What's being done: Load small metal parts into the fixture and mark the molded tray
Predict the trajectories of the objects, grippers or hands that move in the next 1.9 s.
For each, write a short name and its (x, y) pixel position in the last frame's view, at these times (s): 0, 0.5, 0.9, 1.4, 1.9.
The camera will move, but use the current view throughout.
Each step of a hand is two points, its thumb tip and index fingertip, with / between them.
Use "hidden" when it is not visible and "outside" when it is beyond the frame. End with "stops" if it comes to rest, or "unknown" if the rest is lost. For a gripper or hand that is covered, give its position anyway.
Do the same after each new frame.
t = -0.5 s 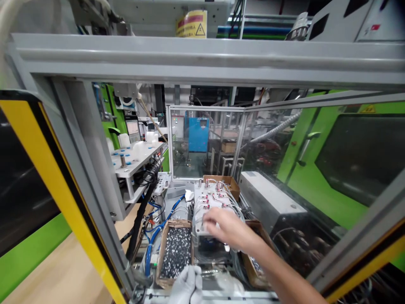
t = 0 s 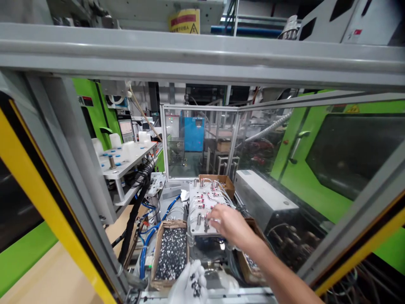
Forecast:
handful of small metal parts: (196, 286) (188, 296) (188, 303) (190, 303) (191, 303)
left hand: (196, 261)/(200, 264) (186, 265)/(194, 278) (188, 268)/(196, 282) unknown
right hand: (210, 221)/(208, 224) (215, 208)/(213, 207) (211, 202)/(215, 205) (206, 267)/(203, 268) (211, 215)/(205, 217)

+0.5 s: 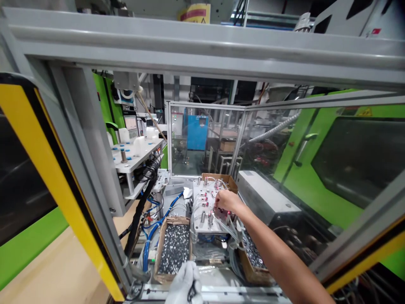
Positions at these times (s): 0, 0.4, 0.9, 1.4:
right hand: (218, 207)/(217, 206) (215, 201)/(219, 204) (211, 264)/(207, 265) (215, 213)/(209, 215)

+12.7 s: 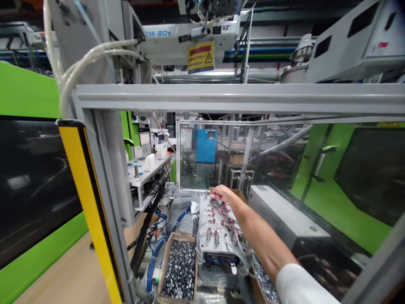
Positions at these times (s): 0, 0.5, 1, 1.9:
right hand: (207, 189)/(210, 194) (219, 291)/(206, 287) (276, 273)/(271, 255) outside

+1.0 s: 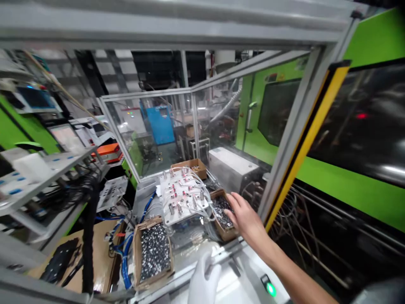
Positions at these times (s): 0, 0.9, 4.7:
left hand: (218, 270)/(216, 263) (222, 300)/(222, 269) unknown
right hand: (228, 218)/(225, 207) (238, 280)/(242, 281) (225, 266)/(234, 272)

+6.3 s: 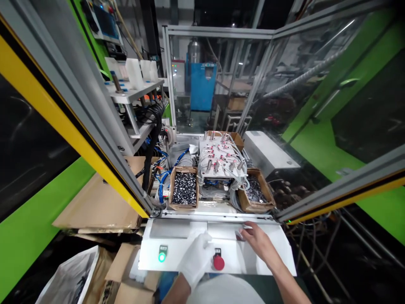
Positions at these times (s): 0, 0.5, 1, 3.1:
shiny rectangular sheet: (225, 231) (229, 236) (169, 229) (216, 228)
right hand: (241, 229)/(243, 225) (244, 231)/(243, 230) (184, 224)/(186, 221) (236, 240)/(230, 215)

